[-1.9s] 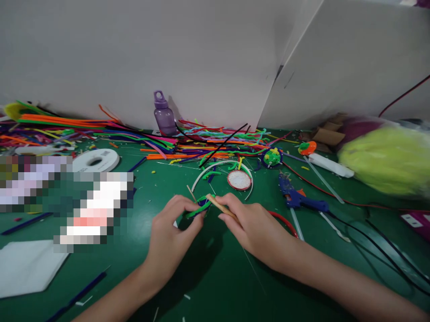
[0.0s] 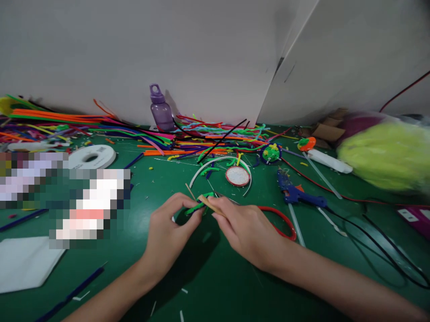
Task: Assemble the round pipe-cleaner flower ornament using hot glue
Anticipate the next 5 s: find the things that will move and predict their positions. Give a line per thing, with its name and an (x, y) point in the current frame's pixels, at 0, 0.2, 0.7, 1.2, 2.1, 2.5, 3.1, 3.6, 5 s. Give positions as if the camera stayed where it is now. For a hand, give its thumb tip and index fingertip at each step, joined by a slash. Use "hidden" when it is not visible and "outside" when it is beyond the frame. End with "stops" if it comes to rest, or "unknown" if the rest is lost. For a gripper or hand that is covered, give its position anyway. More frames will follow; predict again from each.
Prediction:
round blue and green pipe-cleaner flower ornament: (196, 206) (201, 204) (203, 201) (209, 206) (215, 198) (210, 191) (210, 190) (209, 188) (215, 195)
flat wooden stick: (216, 208) (225, 197) (233, 186) (224, 193) (230, 183) (236, 180) (235, 184) (234, 184) (239, 183)
left hand: (199, 208)/(199, 211) (202, 205)/(200, 209) (202, 199)/(198, 203) (203, 201)/(202, 204) (207, 206)/(209, 206) (201, 199)/(202, 199) (202, 202)/(201, 204) (203, 200)/(204, 201) (200, 198)/(202, 204)
right hand: (218, 214)/(209, 204) (224, 204)/(218, 195) (231, 192)/(225, 183) (220, 197)/(222, 200) (226, 190)/(229, 191) (225, 192)/(228, 190) (221, 198)/(229, 199) (222, 196)/(228, 197) (232, 196)/(239, 198)

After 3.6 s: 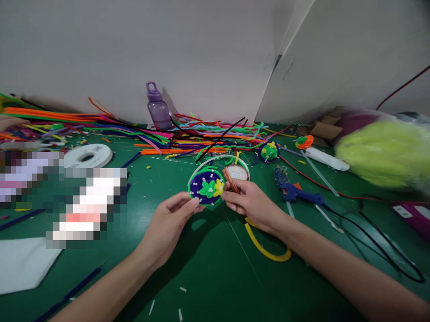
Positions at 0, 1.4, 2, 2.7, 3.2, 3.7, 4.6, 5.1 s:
round blue and green pipe-cleaner flower ornament: (207, 187) (213, 194) (214, 195) (214, 194) (212, 194) stops
right hand: (220, 194)/(226, 196) (230, 194)/(236, 196) (230, 195)/(237, 195) (227, 189)/(233, 190) stops

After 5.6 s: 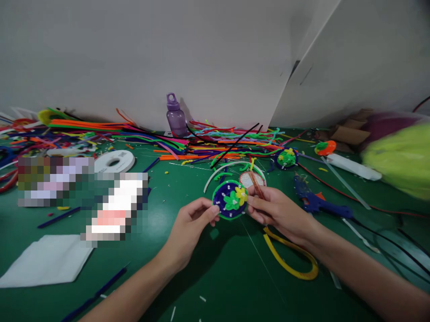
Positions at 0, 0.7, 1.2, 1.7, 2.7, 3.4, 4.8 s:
round blue and green pipe-cleaner flower ornament: (230, 199) (230, 196) (227, 193) (229, 195) (235, 205) (207, 180) (222, 192)
flat wooden stick: (257, 188) (258, 187) (259, 194) (260, 194) (258, 186) (237, 228) (240, 228)
blue hot glue gun: (312, 200) (312, 200) (312, 200) (312, 200) (312, 200) (312, 200) (366, 196)
left hand: (220, 206)/(219, 215) (218, 202)/(221, 210) (223, 211)/(222, 209) (222, 209)/(224, 208) (222, 207)/(223, 214) (197, 186)/(198, 190) (211, 198)/(209, 205)
right hand: (242, 197)/(248, 198) (244, 194)/(247, 196) (245, 197)/(248, 196) (245, 194)/(250, 197) (249, 194)/(254, 200) (245, 220)/(239, 219) (373, 222)/(323, 202)

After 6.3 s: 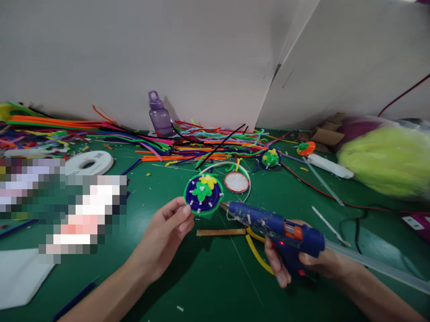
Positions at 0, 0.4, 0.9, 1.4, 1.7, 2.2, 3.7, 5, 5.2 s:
blue hot glue gun: (282, 233) (287, 201) (281, 203) (287, 201) (283, 199) stops
left hand: (190, 205)/(189, 211) (188, 203)/(183, 211) (187, 202)/(180, 210) (188, 201)/(181, 210) (189, 204)/(186, 211) (192, 205)/(190, 210) (189, 204)/(188, 209) (191, 206)/(193, 209) (191, 206)/(193, 209)
right hand: (302, 262)/(270, 250) (293, 219)/(280, 204) (288, 210)/(279, 197) (293, 205)/(286, 188) (264, 193)/(258, 189) (238, 185)/(237, 189) (227, 198)/(227, 203) (216, 202)/(225, 211) (216, 202)/(224, 211)

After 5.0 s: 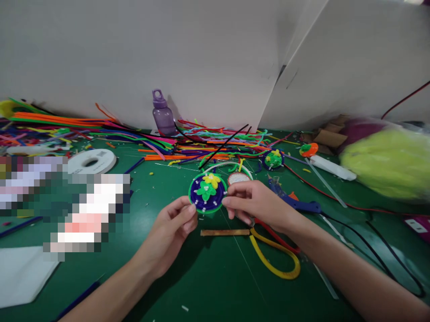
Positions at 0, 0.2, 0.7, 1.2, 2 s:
right hand: (221, 202)/(230, 211) (222, 202)/(230, 211) (222, 203)/(230, 210) (229, 186)/(236, 207) (225, 195)/(235, 207)

